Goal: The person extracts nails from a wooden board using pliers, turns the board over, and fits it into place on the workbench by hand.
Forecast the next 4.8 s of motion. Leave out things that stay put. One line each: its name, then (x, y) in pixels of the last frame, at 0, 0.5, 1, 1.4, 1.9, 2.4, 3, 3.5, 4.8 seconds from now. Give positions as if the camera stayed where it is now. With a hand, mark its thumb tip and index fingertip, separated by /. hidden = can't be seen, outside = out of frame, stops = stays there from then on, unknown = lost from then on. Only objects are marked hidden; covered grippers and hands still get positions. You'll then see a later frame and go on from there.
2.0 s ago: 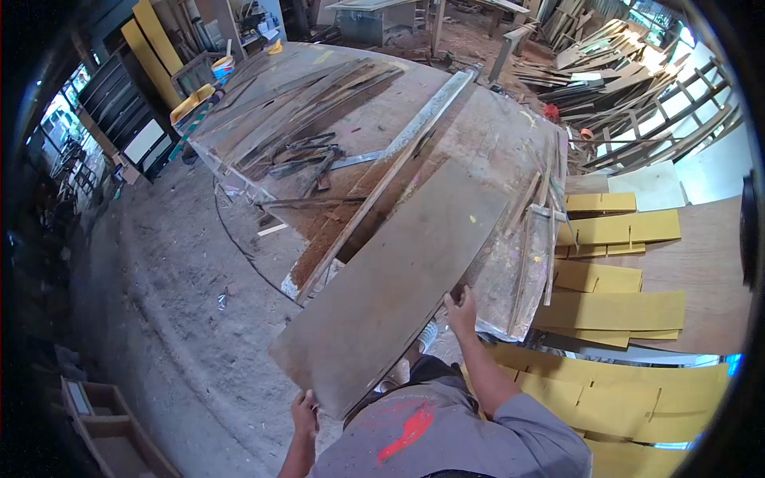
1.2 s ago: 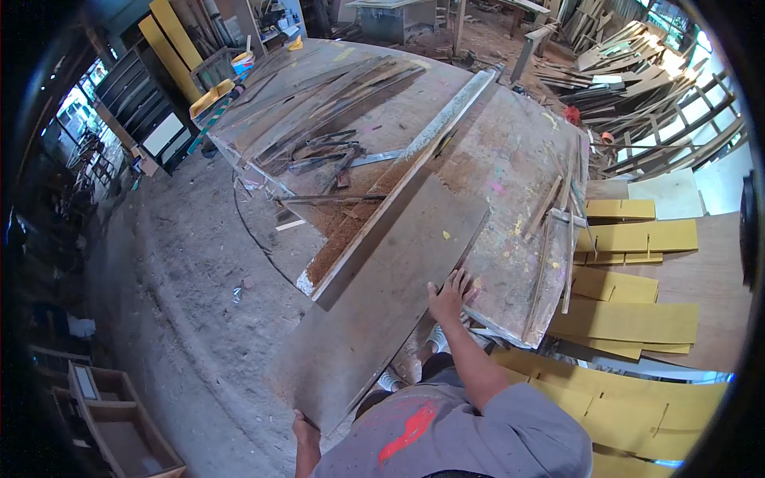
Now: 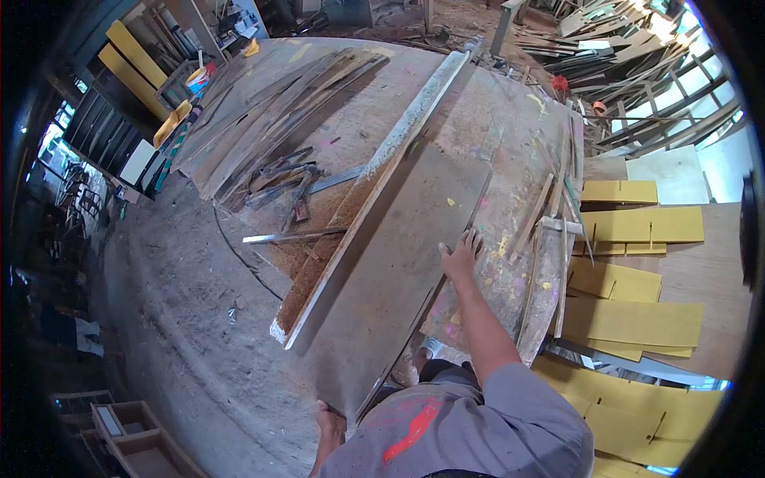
stack of long brown plywood boards: (400, 259) (419, 228) (429, 207) (433, 196) (426, 202) (432, 193) (455, 153) (470, 127) (509, 107)
left hand: (317, 398)/(328, 389) (339, 365)/(349, 356) (356, 335)/(367, 326) (370, 311)/(380, 309) (380, 325)/(389, 333) (384, 299)/(390, 312) (411, 252)/(411, 264) (431, 210)/(428, 220) (480, 164)/(461, 151)
right hand: (442, 246)/(470, 231) (460, 205)/(486, 193) (472, 178)/(494, 168) (425, 282)/(439, 244) (405, 336)/(413, 303) (413, 321)/(418, 303) (441, 267)/(446, 250) (461, 222)/(465, 209) (521, 182)/(527, 176)

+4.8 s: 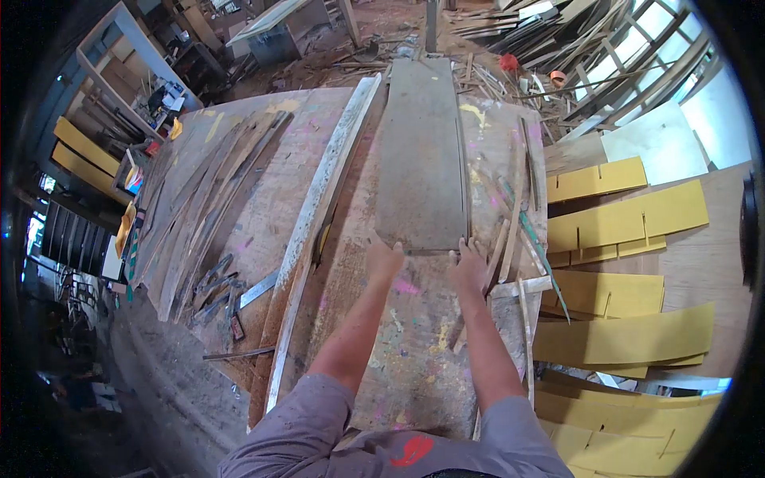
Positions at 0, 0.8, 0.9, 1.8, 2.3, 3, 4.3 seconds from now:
stack of long brown plywood boards: (422, 153) (410, 268) (393, 301) (318, 444) (309, 442) (318, 408) (318, 378)
left hand: (398, 244)/(373, 232) (350, 386)/(348, 384) (331, 401)/(334, 402) outside outside outside (325, 450)/(334, 452)
right hand: (455, 253)/(464, 240) (440, 395)/(457, 398) (423, 422)/(446, 426) (363, 454)/(379, 448) (344, 439)/(360, 439) (352, 397)/(371, 396) (326, 453)/(338, 427)

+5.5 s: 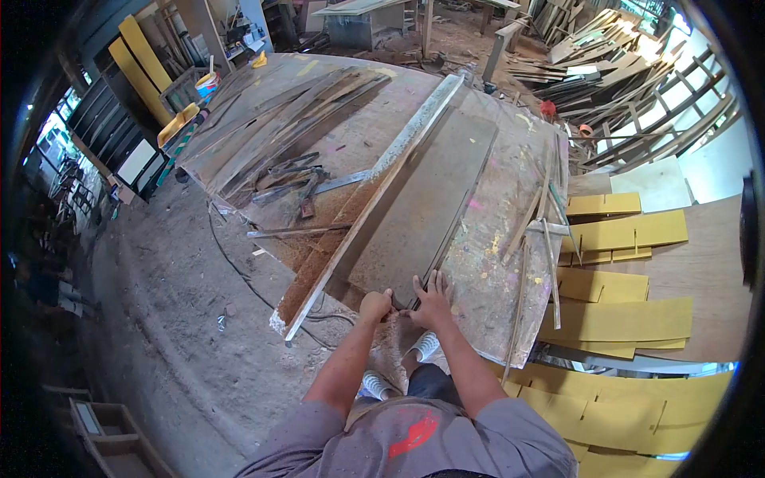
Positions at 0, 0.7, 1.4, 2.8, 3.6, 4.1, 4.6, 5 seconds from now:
stack of long brown plywood boards: (430, 206) (450, 162) (466, 136) (496, 120) (476, 187) (415, 258) (356, 333) (352, 329)
left hand: (391, 289)/(385, 309) (422, 239)/(416, 257) (442, 198)/(434, 214) (472, 175)/(455, 171) (402, 276)/(402, 279) (362, 377)/(363, 378) (288, 443)/(290, 444) (292, 438)/(293, 445)
right hand: (408, 312)/(418, 276) (432, 259)/(443, 232) (455, 213)/(458, 200) (503, 190)/(508, 183) (469, 301)/(469, 306) (382, 379)/(397, 380) (413, 320)/(437, 306) (402, 306)/(430, 288)

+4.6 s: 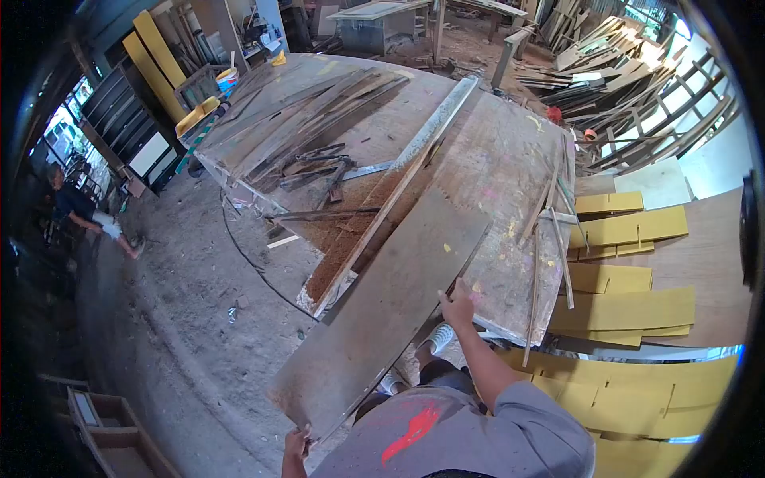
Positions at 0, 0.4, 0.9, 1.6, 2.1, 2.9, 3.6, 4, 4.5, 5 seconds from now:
stack of long brown plywood boards: (385, 308) (381, 304) (387, 288) (405, 255) (416, 246) (427, 219) (434, 210) (443, 195) (454, 175) (467, 151)
left hand: (309, 426)/(310, 428) (312, 422)/(313, 429) (322, 408)/(324, 414) (343, 376)/(345, 385) (359, 353)/(363, 360) (388, 310)/(389, 321) (399, 300)/(398, 317) (409, 283)/(402, 297) (426, 254)/(417, 266) (440, 227)/(431, 236)
right hand: (441, 294)/(462, 282) (430, 280)/(455, 265) (435, 257)/(457, 246) (451, 223)/(469, 214) (445, 232)/(459, 216) (400, 333)/(411, 296) (409, 316)/(417, 281) (422, 296)/(428, 262) (435, 266)/(443, 235) (453, 234)/(459, 206)

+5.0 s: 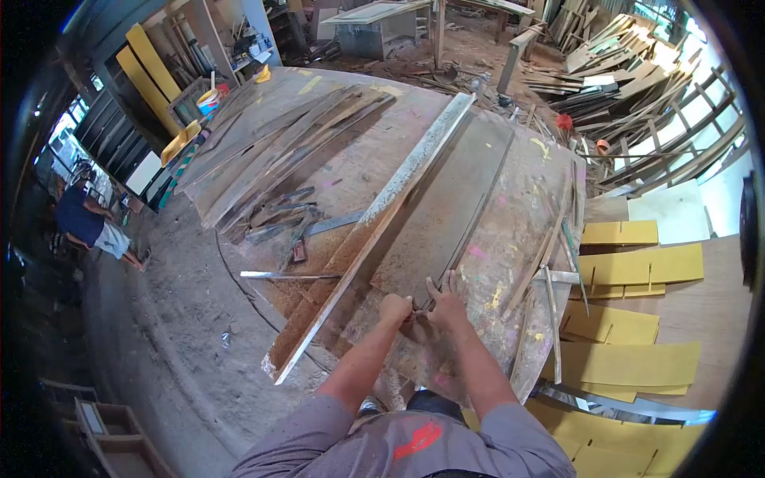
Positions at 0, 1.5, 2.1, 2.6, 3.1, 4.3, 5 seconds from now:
stack of long brown plywood boards: (447, 206) (488, 152) (507, 159) (493, 213) (408, 319) (336, 379) (364, 335)
left hand: (410, 298)/(400, 306) (472, 220)/(470, 230) (480, 231)/(470, 224) (421, 308)/(413, 306) (335, 423)/(335, 421) (268, 461)/(273, 466) (290, 434)/(292, 438)
right hand: (421, 312)/(431, 278) (481, 230)/(489, 204) (509, 238)/(522, 224) (483, 324)/(485, 323) (378, 416)/(386, 422) (380, 358)/(408, 343) (409, 309)/(433, 294)

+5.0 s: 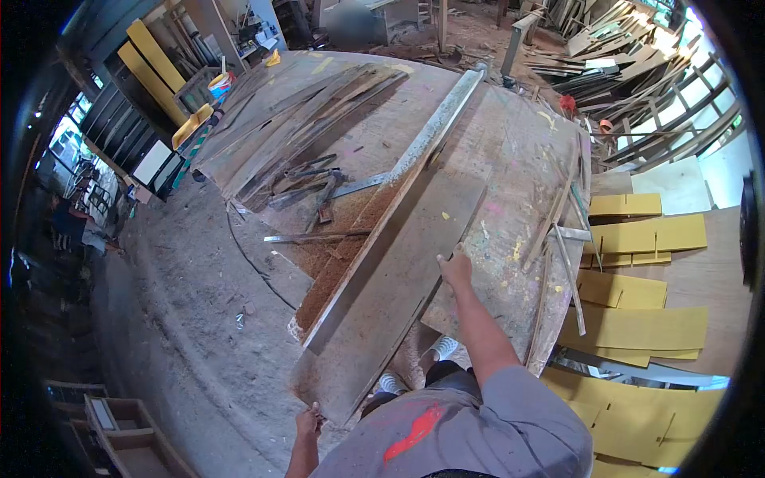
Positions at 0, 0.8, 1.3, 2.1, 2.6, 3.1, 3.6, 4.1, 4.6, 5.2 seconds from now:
stack of long brown plywood boards: (393, 289) (423, 235) (432, 223) (438, 213) (451, 193) (468, 160) (479, 142) (484, 133) (493, 118) (520, 124)
left hand: (316, 403)/(319, 407) (350, 352)/(354, 357) (367, 325)/(371, 332) (386, 316)/(384, 332) (405, 284)/(399, 297) (428, 246)/(423, 259) (445, 216)/(438, 227) (452, 198)/(444, 208) (470, 177)/(465, 188) (496, 184)/(484, 180)
right hand: (438, 259)/(459, 246) (466, 204)/(485, 193) (414, 287)/(437, 252) (393, 326)/(418, 282) (417, 291)/(437, 249) (439, 251)/(458, 224) (457, 219)/(472, 199) (467, 199)/(480, 184) (482, 181)/(493, 171) (523, 191)/(531, 182)

